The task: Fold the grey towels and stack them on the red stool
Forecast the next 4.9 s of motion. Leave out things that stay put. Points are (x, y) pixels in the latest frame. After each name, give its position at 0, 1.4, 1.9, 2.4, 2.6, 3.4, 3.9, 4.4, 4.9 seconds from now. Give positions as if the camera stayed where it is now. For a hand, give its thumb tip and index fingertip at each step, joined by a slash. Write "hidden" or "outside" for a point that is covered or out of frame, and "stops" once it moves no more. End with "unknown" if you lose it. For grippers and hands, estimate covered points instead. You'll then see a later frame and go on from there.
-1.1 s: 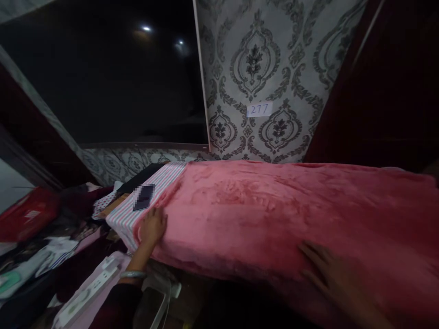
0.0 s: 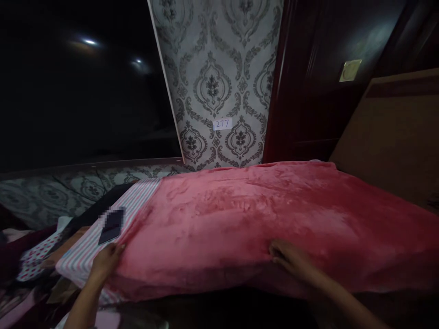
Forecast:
pink fleece blanket: (254, 219) (245, 204) (244, 197) (245, 197) (246, 198) (248, 197) (246, 195) (245, 200) (250, 200)
left hand: (124, 243)/(121, 251) (161, 193)/(162, 192) (166, 183)/(164, 182) (195, 179)/(195, 174) (200, 185)/(201, 180) (232, 170)/(230, 169) (225, 166)/(223, 167) (235, 183)/(236, 177) (229, 177)/(226, 173)
right hand: (275, 255)/(276, 259) (238, 210)/(233, 211) (239, 210)/(234, 211) (236, 205)/(233, 209) stops

